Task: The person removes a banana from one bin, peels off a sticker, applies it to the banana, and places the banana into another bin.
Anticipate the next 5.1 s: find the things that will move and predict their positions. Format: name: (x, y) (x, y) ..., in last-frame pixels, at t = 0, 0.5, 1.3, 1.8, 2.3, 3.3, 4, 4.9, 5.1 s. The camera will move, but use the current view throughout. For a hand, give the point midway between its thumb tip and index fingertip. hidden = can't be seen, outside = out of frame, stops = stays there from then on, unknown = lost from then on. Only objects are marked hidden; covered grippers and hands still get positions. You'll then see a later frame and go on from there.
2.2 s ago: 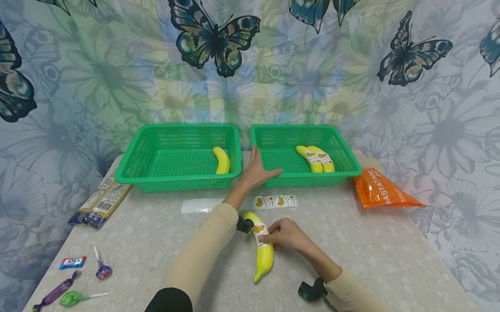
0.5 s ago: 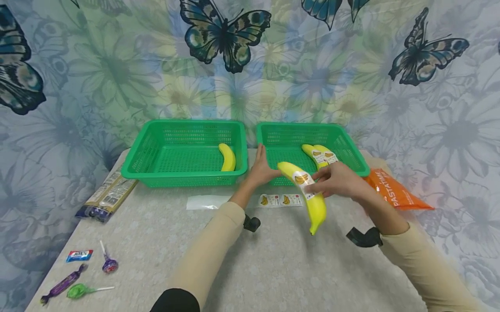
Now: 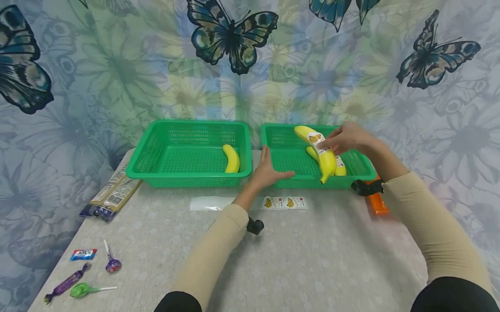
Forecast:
yellow banana: (323, 150) (315, 144) (312, 158) (311, 159) (309, 160) stops
right hand: (313, 145) (307, 142) (306, 157) (308, 159) (309, 160) (306, 155) (294, 153) (276, 158) (275, 160)

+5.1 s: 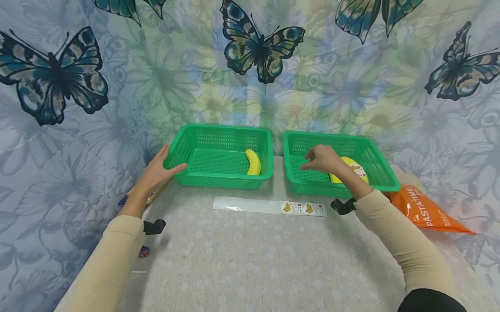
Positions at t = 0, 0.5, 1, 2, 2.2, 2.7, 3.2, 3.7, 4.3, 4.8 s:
right hand: (296, 164) (288, 165) (279, 163) (245, 147) (242, 145) (240, 149) (241, 152) (244, 159) stops

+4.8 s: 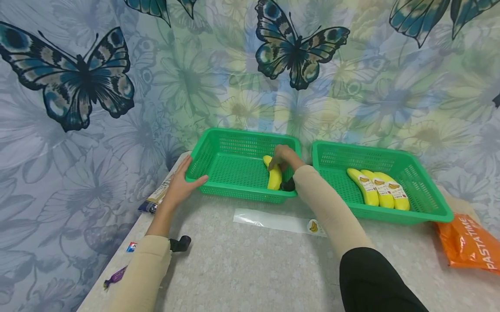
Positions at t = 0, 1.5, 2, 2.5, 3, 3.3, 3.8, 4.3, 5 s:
yellow banana: (275, 172) (301, 170) (312, 197) (316, 239) (323, 266) (323, 276) stops
right hand: (266, 165) (294, 163) (304, 188) (305, 222) (312, 250) (313, 258) stops

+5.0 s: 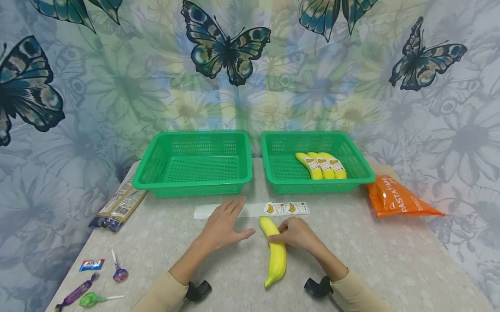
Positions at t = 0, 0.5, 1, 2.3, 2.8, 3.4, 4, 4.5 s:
white sticker with banana picture: (274, 208) (274, 208) (274, 208) (272, 208) (271, 209) (273, 208) (283, 207) (287, 210)
left hand: (242, 213) (245, 222) (244, 225) (243, 225) unknown
right hand: (266, 239) (266, 239) (265, 239) (264, 208) (265, 207) (267, 205) (276, 201) (283, 203)

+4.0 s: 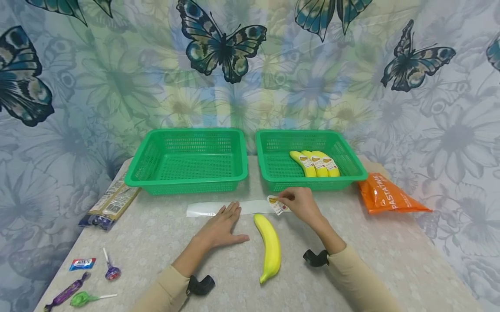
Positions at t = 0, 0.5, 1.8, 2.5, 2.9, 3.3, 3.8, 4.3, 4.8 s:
white sticker with banana picture: (277, 205) (282, 208) (271, 233) (271, 238) stops
right hand: (271, 198) (277, 200) (266, 225) (266, 230) stops

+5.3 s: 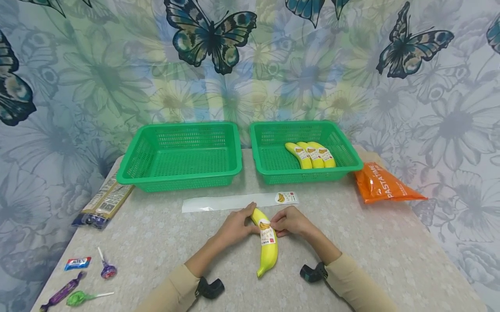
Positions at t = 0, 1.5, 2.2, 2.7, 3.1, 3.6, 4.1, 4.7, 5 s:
yellow banana: (269, 241) (269, 241) (270, 241) (270, 240) (270, 243) (269, 242) (271, 238) (289, 213) (299, 188)
white sticker with banana picture: (266, 232) (267, 231) (267, 231) (268, 231) (267, 232) (266, 232) (268, 228) (286, 206) (295, 182)
left hand: (253, 216) (253, 232) (259, 191) (260, 157) stops
right hand: (264, 226) (263, 232) (263, 231) (263, 233) (262, 233) (261, 232) (264, 229) (282, 205) (291, 180)

